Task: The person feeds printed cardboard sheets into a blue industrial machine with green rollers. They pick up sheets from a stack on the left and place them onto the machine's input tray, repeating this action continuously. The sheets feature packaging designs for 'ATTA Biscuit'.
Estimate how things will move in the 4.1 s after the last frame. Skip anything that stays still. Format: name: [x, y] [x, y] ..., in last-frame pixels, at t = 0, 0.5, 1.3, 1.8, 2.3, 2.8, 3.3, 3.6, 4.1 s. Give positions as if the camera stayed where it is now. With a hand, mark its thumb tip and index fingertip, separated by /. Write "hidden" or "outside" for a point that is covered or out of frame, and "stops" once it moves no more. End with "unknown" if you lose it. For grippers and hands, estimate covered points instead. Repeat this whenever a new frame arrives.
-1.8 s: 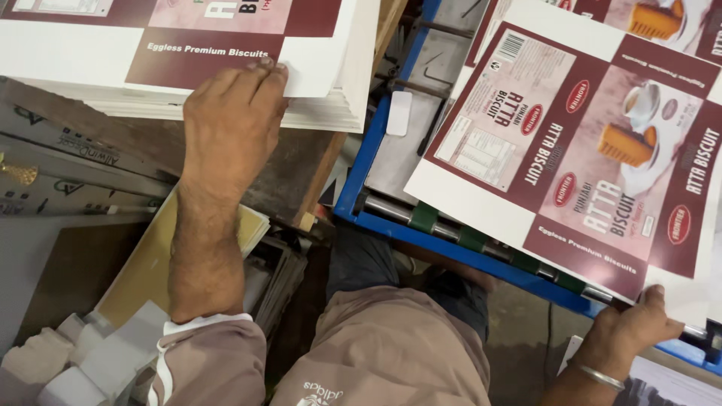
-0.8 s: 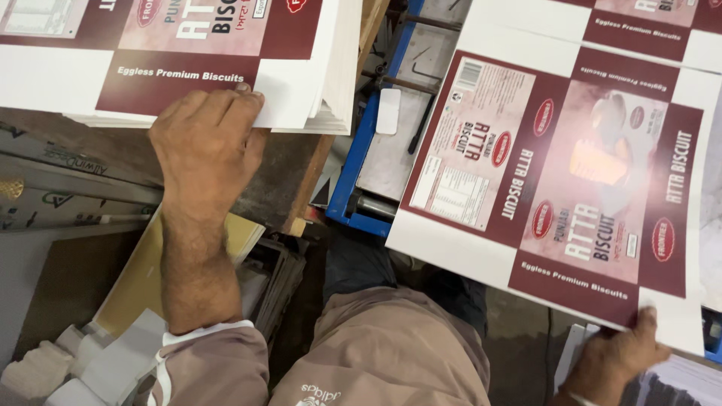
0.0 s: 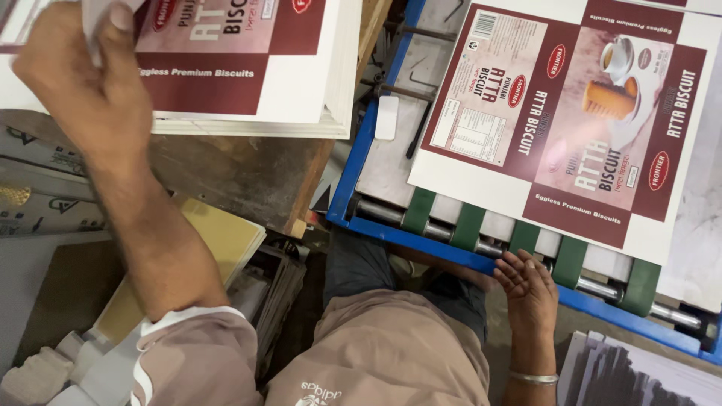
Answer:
printed biscuit carton sheet: [90, 28] [315, 116] [562, 162] [538, 202] [557, 162] [562, 104] stops
printed biscuit carton sheet: [214, 56] [214, 56] [153, 54] [166, 59] [170, 64] [191, 26] [245, 72] [354, 106] [566, 154]
left hand: [124, 22]/[128, 40] [439, 272]/[446, 215] [261, 102]/[257, 81] [244, 119]/[247, 102] [259, 131]/[262, 102] [189, 75]/[195, 55] [329, 152]/[338, 123] [433, 285]/[444, 220] [277, 116]/[269, 80]
right hand: [532, 259]/[521, 249] [494, 201]/[490, 184] [644, 281]/[656, 287] [625, 331]/[641, 318] [621, 273]/[617, 266] [539, 260]/[527, 251] [497, 231]/[486, 207] [510, 204]/[501, 183] [639, 261]/[651, 259]

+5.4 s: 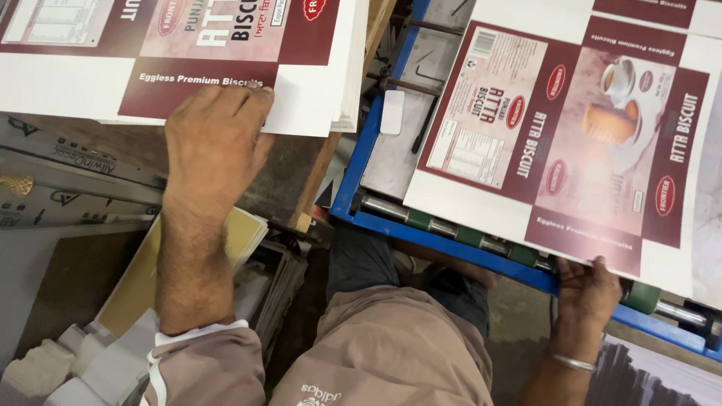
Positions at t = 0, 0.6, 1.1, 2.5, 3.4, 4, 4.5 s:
printed biscuit carton sheet: [564, 147] [574, 99] [574, 99] [574, 99] hidden hidden hidden
printed biscuit carton sheet: [175, 59] [236, 65] [413, 123] [558, 167] [593, 85] stops
printed biscuit carton sheet: hidden [27, 44] [27, 44] [178, 52] [175, 52] [318, 110] [543, 126]
left hand: [269, 134]/[268, 97] [317, 140]/[319, 122] [362, 237]/[352, 179] [272, 115]/[267, 91] [276, 126]/[267, 93] [443, 254]/[453, 202] [291, 110]/[286, 74]
right hand: [604, 259]/[597, 250] [531, 237]/[517, 215] [580, 218]/[592, 198] [642, 289]/[646, 278] [572, 232]/[559, 224] [506, 213]/[502, 182] [642, 256]/[655, 252]

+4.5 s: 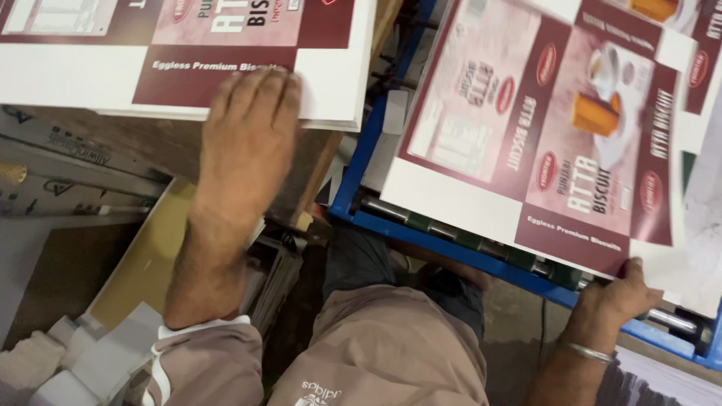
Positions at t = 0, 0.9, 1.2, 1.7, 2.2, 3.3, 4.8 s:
printed biscuit carton sheet: [547, 130] [563, 168] [569, 155] [590, 101] [590, 101] [590, 101] hidden
printed biscuit carton sheet: [180, 54] [187, 53] [188, 53] [184, 47] [316, 100] [543, 214] [599, 27]
printed biscuit carton sheet: hidden hidden hidden hidden [68, 54] [191, 51] [323, 108]
left hand: [297, 109]/[293, 72] [278, 128]/[281, 99] [285, 131]/[286, 95] [241, 107]/[250, 78] [411, 214]/[423, 173] [271, 101]/[274, 101] [449, 255]/[458, 213]
right hand: [637, 260]/[650, 256] [643, 295]/[645, 291] [593, 263]/[586, 256] [541, 257]/[530, 250] [489, 254]/[474, 219] [619, 325]/[632, 314] [480, 231]/[466, 214]

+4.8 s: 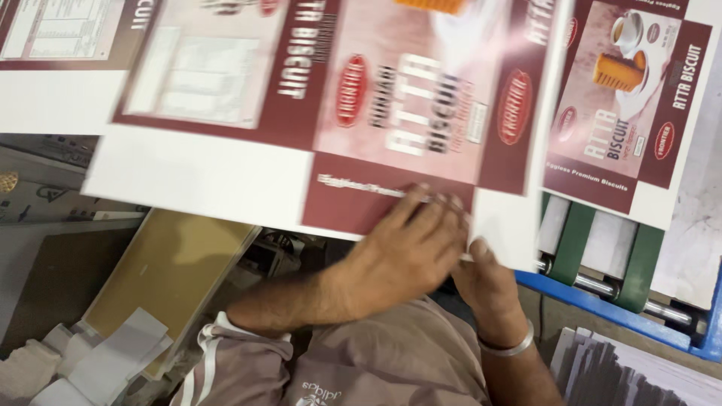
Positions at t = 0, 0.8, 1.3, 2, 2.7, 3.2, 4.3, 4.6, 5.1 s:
printed biscuit carton sheet: [327, 113] [572, 170] [545, 221] [560, 160] [630, 18] stops
printed biscuit carton sheet: [62, 62] [192, 64] [203, 57] [199, 66] [265, 85] [431, 127] [539, 210] [554, 184] [559, 136]
printed biscuit carton sheet: hidden hidden hidden hidden [32, 36] [32, 36] [32, 36] [191, 44] [178, 53]
left hand: [451, 258]/[460, 215] [277, 113]/[287, 93] [282, 138]/[278, 94] [269, 126]/[281, 96] [346, 189]/[357, 155] [398, 382]/[427, 355] [342, 203]/[333, 148] [279, 107]/[277, 75] [279, 125]/[282, 92]
right hand: [481, 232]/[467, 214] [648, 284]/[666, 279] [619, 346]/[629, 331] [597, 271]/[593, 265] [502, 253]/[491, 222] [570, 225]/[581, 206] [621, 340]/[640, 322] [632, 311]/[649, 303] [593, 250]/[585, 242]

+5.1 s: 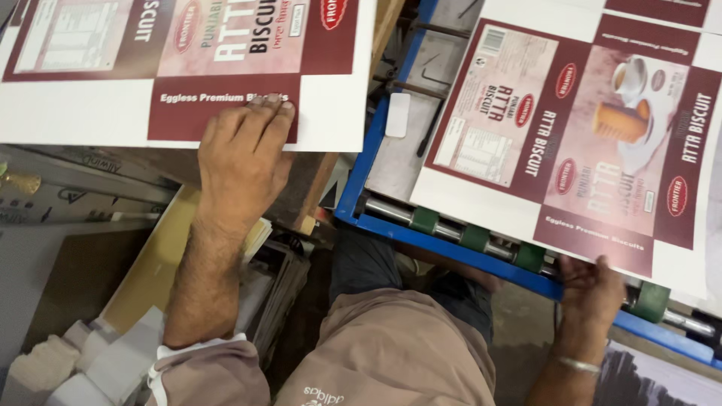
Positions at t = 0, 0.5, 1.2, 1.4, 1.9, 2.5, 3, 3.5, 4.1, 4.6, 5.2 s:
printed biscuit carton sheet: [570, 141] [555, 9] [555, 9] [555, 9] [555, 9] [555, 9] hidden hidden hidden hidden hidden
printed biscuit carton sheet: [186, 68] [242, 117] [551, 156] [563, 178] [560, 226] [586, 175] outside stops
printed biscuit carton sheet: hidden [49, 77] [49, 77] [175, 60] [187, 40] [183, 13] outside outside outside [507, 117] [559, 198]
printed biscuit carton sheet: hidden hidden hidden hidden hidden hidden hidden hidden [14, 20] [14, 20] [186, 11]
left hand: [285, 134]/[286, 102] [429, 208]/[436, 177] [321, 96]/[303, 46] [306, 91]/[286, 62] [300, 105]/[285, 79] [311, 94]/[284, 72] [314, 89]/[290, 61] [291, 60]/[281, 61] [289, 80]/[297, 61] [384, 209]/[371, 157] [301, 94]/[295, 68]
right hand: [608, 258]/[599, 249] [502, 241]/[487, 202] [669, 282]/[684, 273] [662, 308]/[678, 297] [651, 360]/[660, 343] [640, 278]/[648, 269] [571, 268]/[569, 259] [569, 272]/[566, 264] [521, 218]/[510, 200] [610, 223]/[629, 208] [633, 318]/[644, 318]

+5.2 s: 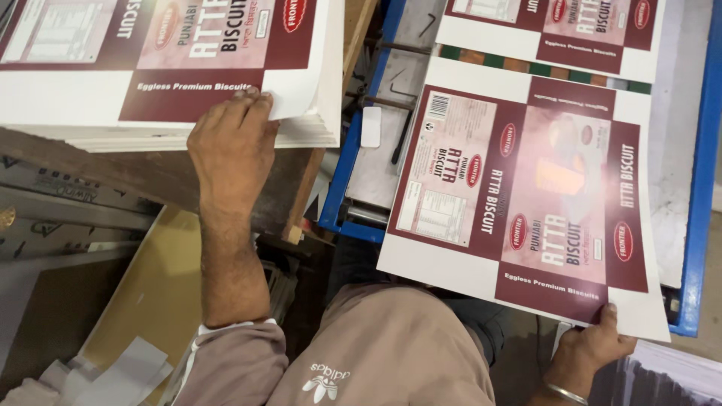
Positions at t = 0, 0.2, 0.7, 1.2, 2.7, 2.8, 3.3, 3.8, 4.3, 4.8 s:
printed biscuit carton sheet: [525, 197] [531, 172] [536, 127] [578, 14] [578, 14] [578, 14] hidden hidden hidden hidden
printed biscuit carton sheet: [158, 56] [162, 56] [155, 47] [148, 44] [535, 140] [548, 148] [565, 135] [543, 98] stops
printed biscuit carton sheet: hidden hidden hidden hidden [159, 61] [163, 58] [178, 48] [153, 51] [262, 100] [508, 102]
left hand: [275, 122]/[267, 98] [274, 128]/[268, 106] [287, 137]/[268, 107] [273, 143]/[258, 120] [283, 156]/[271, 119] [271, 142]/[267, 116] [280, 147]/[275, 121] [266, 156]/[264, 125] [400, 199]/[399, 164] [311, 161]/[281, 103]
right hand: [613, 304]/[624, 304] [620, 279]/[633, 285] [571, 234]/[565, 228] [532, 257]/[522, 248] [622, 248]/[638, 249] [636, 269]/[653, 272] [642, 258]/[652, 258] [554, 226]/[544, 220] [451, 219]/[438, 188] [616, 219]/[628, 202]

